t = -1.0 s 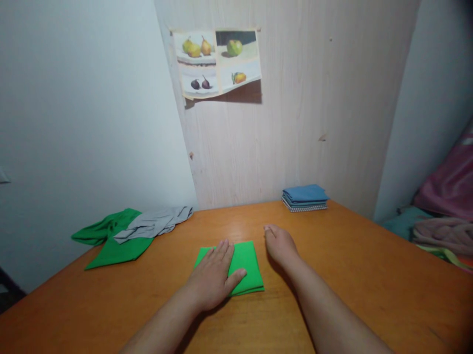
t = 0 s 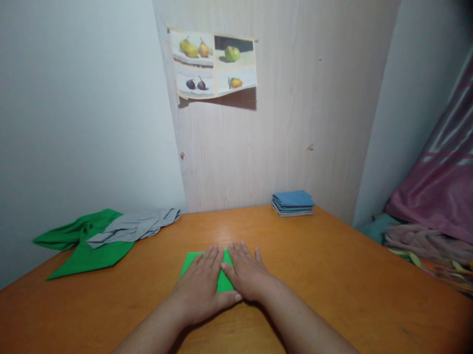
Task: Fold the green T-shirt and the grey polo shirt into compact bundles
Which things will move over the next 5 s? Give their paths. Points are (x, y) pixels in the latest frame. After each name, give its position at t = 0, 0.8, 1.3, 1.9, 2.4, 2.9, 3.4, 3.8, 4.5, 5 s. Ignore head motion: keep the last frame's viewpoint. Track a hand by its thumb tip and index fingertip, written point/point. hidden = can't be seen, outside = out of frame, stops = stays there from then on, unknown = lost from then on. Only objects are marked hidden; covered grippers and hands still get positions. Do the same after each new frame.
folded green T-shirt: (219, 274) (219, 274) (217, 274) (211, 269) (206, 257) (211, 271) (207, 277) (204, 277) (201, 273) (216, 267)
left hand: (237, 296)/(226, 254) (238, 316)/(236, 260) (239, 317)/(236, 260) (224, 287)/(232, 254) (204, 246)/(207, 231) (209, 254)/(206, 234) (200, 244)/(209, 238) (195, 239)/(204, 234) (185, 233)/(199, 230) (196, 239)/(196, 243)
right hand: (222, 263)/(228, 247) (243, 254)/(244, 253) (242, 265)/(242, 238) (239, 249)/(241, 232) (232, 242)/(228, 226) (220, 251)/(223, 238) (219, 253)/(220, 240) (216, 260)/(213, 243) (212, 273)/(205, 255) (233, 250)/(234, 252)

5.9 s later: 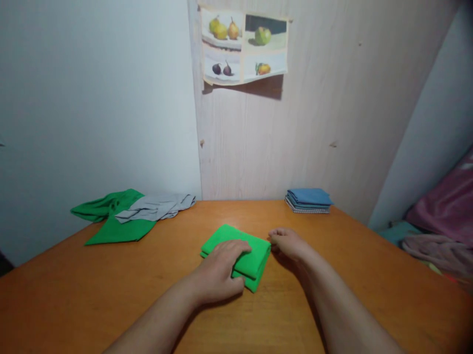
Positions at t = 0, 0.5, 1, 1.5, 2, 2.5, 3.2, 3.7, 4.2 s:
left hand: (239, 278)/(255, 251) (246, 256)/(255, 246) (247, 269)/(258, 255) (249, 274)/(259, 259) (244, 288)/(251, 274) (245, 287)/(253, 264) (246, 286)/(246, 249) (245, 274)/(244, 246) (243, 254)/(246, 238)
right hand: (265, 239)/(271, 240) (269, 258)/(269, 253) (269, 258)/(269, 254) (268, 258)/(269, 255) (270, 255)/(269, 251) (273, 230)/(272, 235) (249, 275)/(250, 270) (246, 271)/(249, 279) (248, 274)/(250, 278)

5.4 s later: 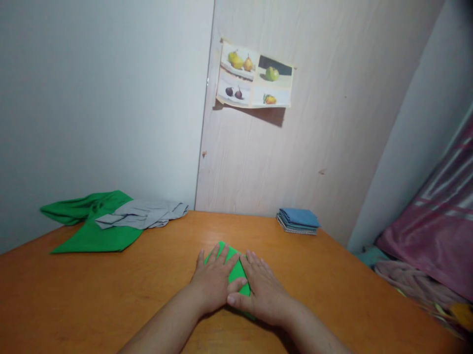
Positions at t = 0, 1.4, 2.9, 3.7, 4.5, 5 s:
folded green T-shirt: (233, 275) (233, 275) (233, 275) (231, 269) (235, 258) (242, 263)
right hand: (230, 300)/(241, 257) (256, 282)/(262, 259) (270, 289)/(272, 290) (267, 284)/(262, 288) (265, 274)/(246, 263) (269, 265)/(263, 265)

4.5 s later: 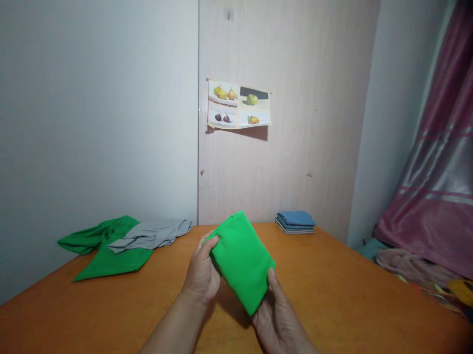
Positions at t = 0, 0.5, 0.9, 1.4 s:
folded green T-shirt: (241, 261) (248, 266) (260, 271) (257, 264)
left hand: (220, 237)/(222, 232) (217, 237)/(234, 245) (241, 254)/(249, 257) (236, 252)/(246, 253)
right hand: (268, 270)/(251, 264) (271, 264)/(267, 265) (285, 257)/(272, 257) (288, 259)/(269, 257)

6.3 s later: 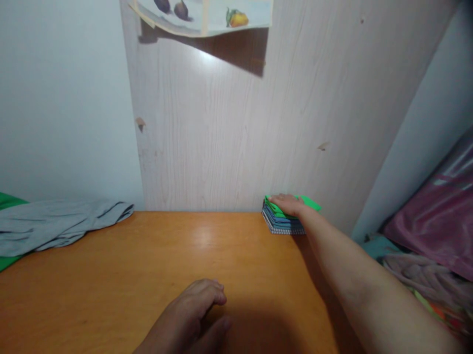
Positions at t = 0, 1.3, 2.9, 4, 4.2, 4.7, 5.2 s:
left hand: (221, 320)/(225, 308) (226, 312)/(225, 314) (209, 276)/(213, 273) (143, 288)/(148, 291) (109, 289)/(115, 291) (18, 287)/(37, 285) (29, 266)/(39, 267)
right hand: (268, 200)/(271, 199) (285, 197)/(289, 199) (228, 271)/(228, 292) (219, 276)/(225, 297) (220, 276)/(227, 295) (219, 279)/(226, 298) (216, 281)/(228, 301)

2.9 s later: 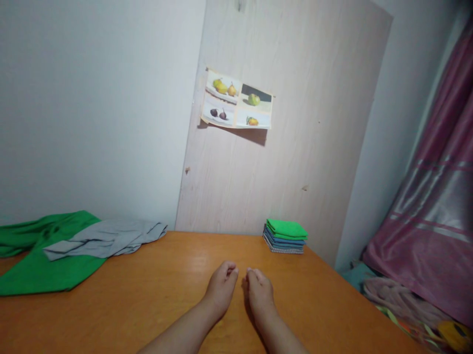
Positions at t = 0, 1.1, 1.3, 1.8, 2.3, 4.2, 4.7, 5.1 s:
folded green T-shirt: (286, 229) (286, 229) (286, 229) (286, 229) (286, 229) (283, 228) (282, 227) (275, 220)
left hand: (238, 271)/(239, 271) (202, 275)/(201, 280) (182, 275)/(181, 279) (132, 270)/(134, 273) (122, 262)/(122, 264) unknown
right hand: (249, 269)/(249, 284) (244, 273)/(247, 288) (243, 274)/(247, 288) (243, 275)/(247, 290) (240, 278)/(248, 293) (289, 237)/(292, 230) (286, 235)/(287, 228) (289, 224)/(290, 218)

